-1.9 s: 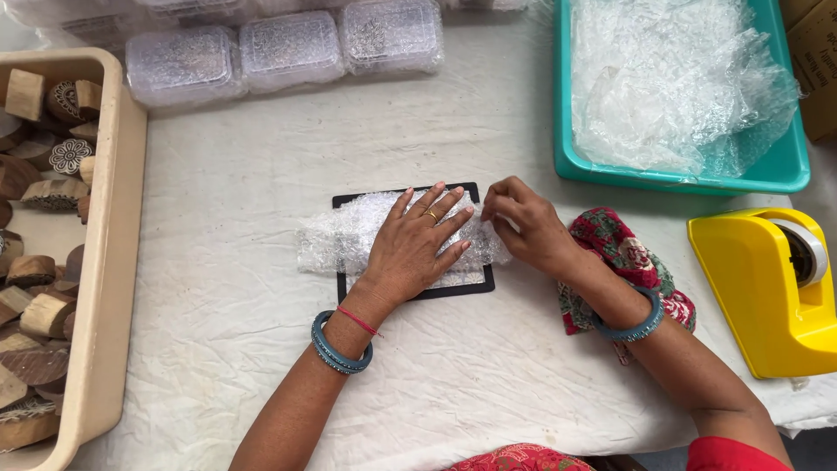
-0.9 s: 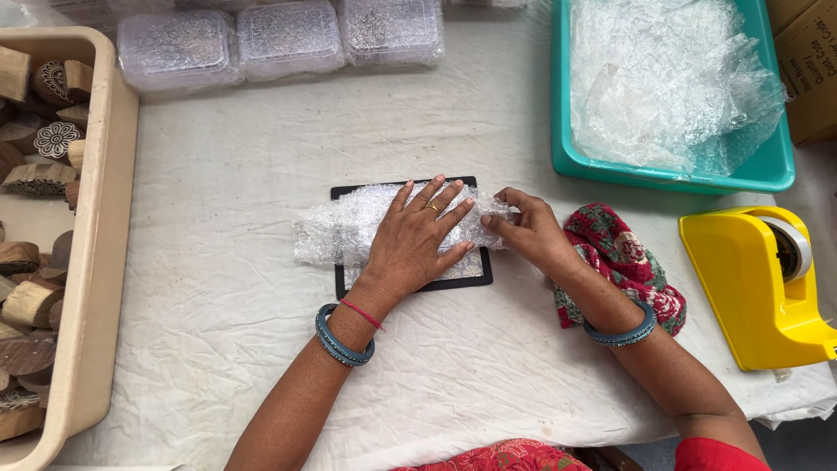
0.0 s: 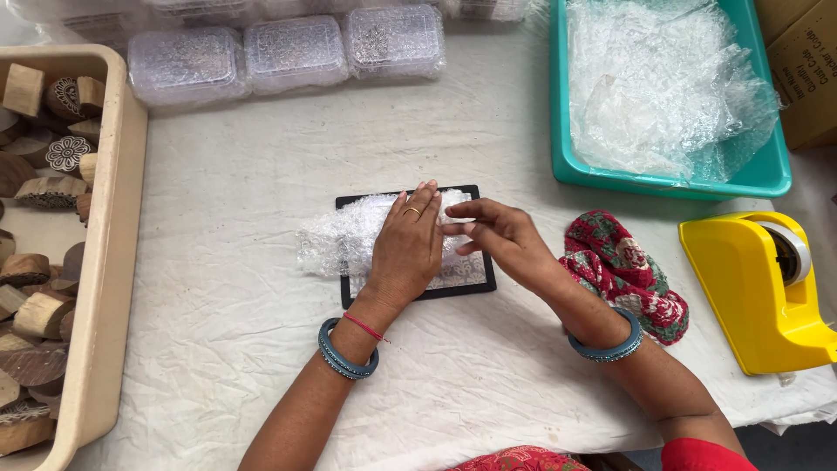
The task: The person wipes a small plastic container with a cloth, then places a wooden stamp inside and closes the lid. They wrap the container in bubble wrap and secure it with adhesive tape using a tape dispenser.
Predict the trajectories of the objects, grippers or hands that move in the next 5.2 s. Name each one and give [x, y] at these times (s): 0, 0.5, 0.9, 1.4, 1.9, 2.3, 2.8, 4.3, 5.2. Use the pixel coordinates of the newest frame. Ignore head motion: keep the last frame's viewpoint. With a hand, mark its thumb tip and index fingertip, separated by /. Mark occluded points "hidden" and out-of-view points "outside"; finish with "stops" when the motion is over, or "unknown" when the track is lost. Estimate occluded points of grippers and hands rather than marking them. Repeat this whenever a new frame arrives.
left hand: [439, 223]/[440, 193] [424, 212]/[423, 170] [431, 257]/[424, 217] [432, 261]/[423, 219] [430, 254]/[418, 223] [433, 257]/[421, 223] [420, 252]/[417, 238] [437, 277]/[425, 231] [429, 279]/[418, 236]
right hand: [470, 225]/[455, 207] [444, 255]/[432, 216] [448, 246]/[434, 212] [434, 243]/[424, 218] [447, 235]/[432, 205] [430, 252]/[418, 213] [438, 251]/[424, 205] [436, 237]/[422, 215] outside

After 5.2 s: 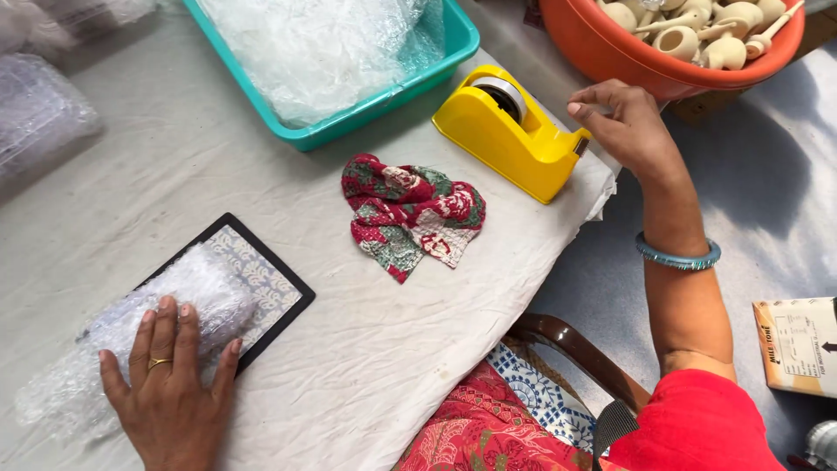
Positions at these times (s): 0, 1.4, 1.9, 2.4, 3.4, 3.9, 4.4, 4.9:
bubble-wrapped plastic container: [160, 324] [155, 336] [158, 342] [148, 345] [158, 343] [151, 347] [160, 337] [154, 338]
left hand: [234, 344]/[190, 314] [227, 350]/[191, 319] [222, 349]/[184, 315] [220, 351]/[178, 321] [229, 348]/[187, 316] [228, 350]/[196, 321] [207, 339]/[201, 328] [201, 341]/[194, 331]
right hand: [568, 110]/[568, 103] [595, 169]/[594, 180] [485, 169]/[483, 173] [153, 288]/[178, 284] [185, 267]/[183, 216] [515, 139]/[519, 128] [580, 142]/[581, 136] [611, 153]/[611, 161]

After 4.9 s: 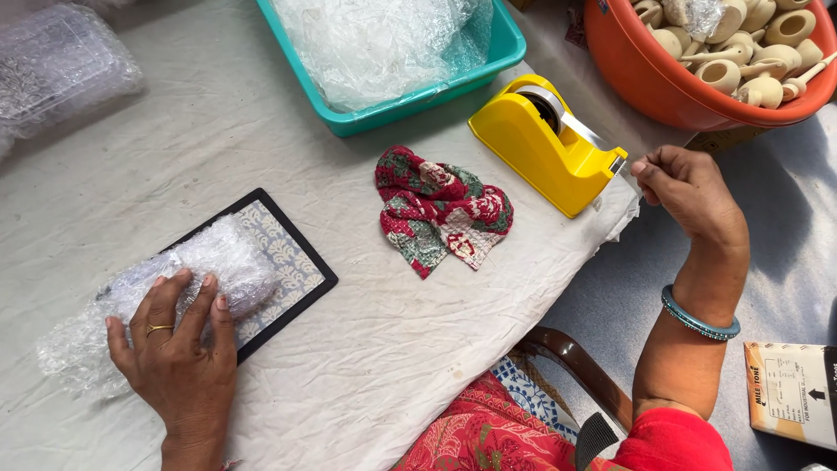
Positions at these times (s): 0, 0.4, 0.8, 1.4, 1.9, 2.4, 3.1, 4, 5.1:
bubble-wrapped plastic container: [177, 293] [170, 301] [161, 309] [168, 305] [170, 305] [177, 299] [138, 314] [158, 302] [160, 302]
left hand: [221, 302]/[215, 292] [210, 307]/[208, 294] [207, 308]/[199, 285] [216, 306]/[200, 283] [220, 307]/[200, 289] [215, 305]/[201, 296] [96, 393]/outside [92, 343]/[71, 335] [73, 328]/[25, 316]
right hand: [636, 164]/[635, 172] [622, 187]/[619, 190] [360, 231]/[354, 227] [202, 273]/[210, 267] [210, 274]/[203, 252] [231, 276]/[249, 236] [138, 364]/[95, 328] [101, 347]/[66, 315] [133, 347]/[105, 335]

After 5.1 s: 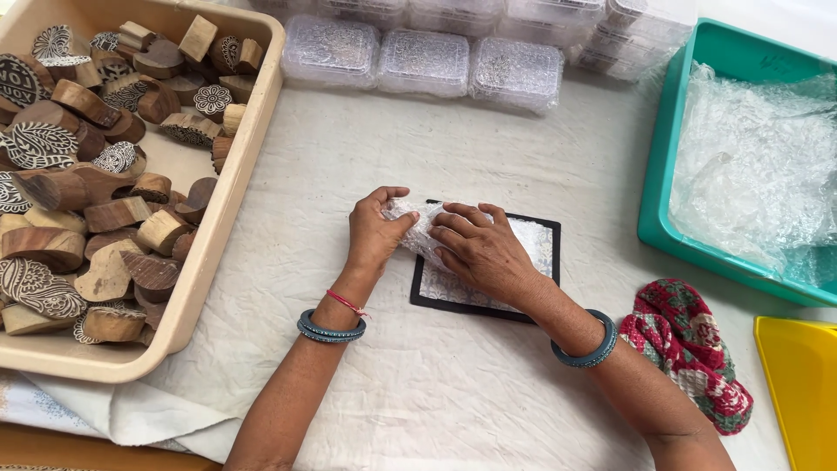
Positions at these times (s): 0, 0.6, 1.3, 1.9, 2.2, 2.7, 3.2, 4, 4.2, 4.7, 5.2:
bubble-wrapped plastic container: [468, 241] [483, 246] [484, 248] [483, 246] [486, 242] [498, 245] [486, 240] stops
left hand: [419, 214]/[405, 189] [459, 209]/[424, 172] [454, 251]/[444, 208] [471, 263]/[454, 208] [481, 263]/[471, 205] [489, 262]/[476, 209] [478, 272]/[463, 220] [461, 233]/[464, 208] [455, 243]/[450, 220] [482, 232]/[479, 211] [467, 208]/[480, 169]
right hand: [439, 252]/[431, 233] [479, 239]/[459, 193] [471, 234]/[466, 228] [473, 220]/[474, 215] [486, 218]/[485, 213] [506, 295]/[542, 213] [504, 279]/[500, 205] [473, 256]/[489, 200] [472, 256]/[492, 198] [473, 258]/[491, 201] [484, 244]/[487, 220]

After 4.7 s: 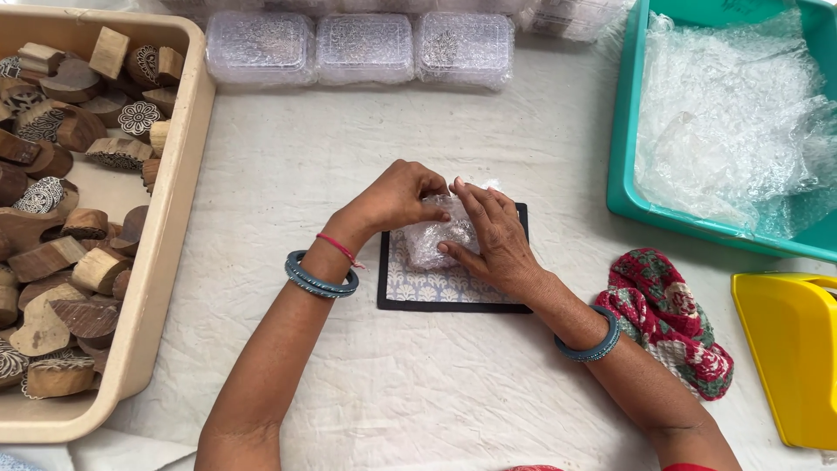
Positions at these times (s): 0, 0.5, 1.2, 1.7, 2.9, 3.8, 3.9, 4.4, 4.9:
bubble-wrapped plastic container: [452, 228] [452, 229] [456, 224] [437, 224] [430, 219] [437, 228] stops
left hand: [447, 220]/[443, 197] [424, 200]/[436, 155] [437, 243]/[425, 195] [384, 220]/[391, 236] [377, 219]/[379, 206] [388, 220]/[354, 196] [382, 216]/[349, 192] [380, 219]/[353, 185] [438, 237]/[406, 185]
right hand: [439, 249]/[449, 188] [449, 233]/[450, 207] [465, 223]/[460, 212] [461, 225]/[455, 194] [390, 218]/[393, 208] [393, 237]/[392, 230] [393, 240]/[388, 230] [439, 243]/[424, 204] [447, 247]/[435, 212]

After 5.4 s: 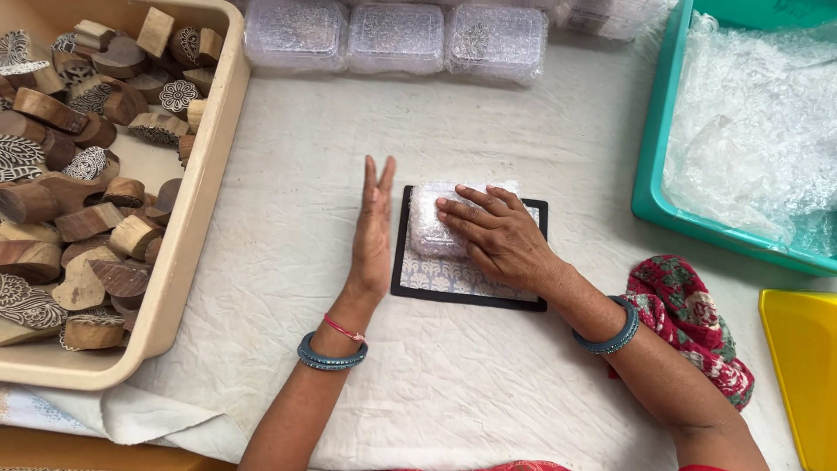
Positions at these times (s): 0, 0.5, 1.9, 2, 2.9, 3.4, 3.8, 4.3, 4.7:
left hand: [384, 197]/[378, 155] [442, 239]/[427, 192] [447, 228]/[447, 200] [447, 228]/[448, 200] [426, 220]/[420, 198] [426, 220]/[416, 200] [428, 219]/[417, 199] [444, 220]/[443, 193] [448, 220]/[416, 165]
right hand: [472, 239]/[440, 212] [461, 240]/[449, 198] [502, 232]/[497, 199] [498, 231]/[491, 199] outside outside outside outside [484, 209]/[493, 216]

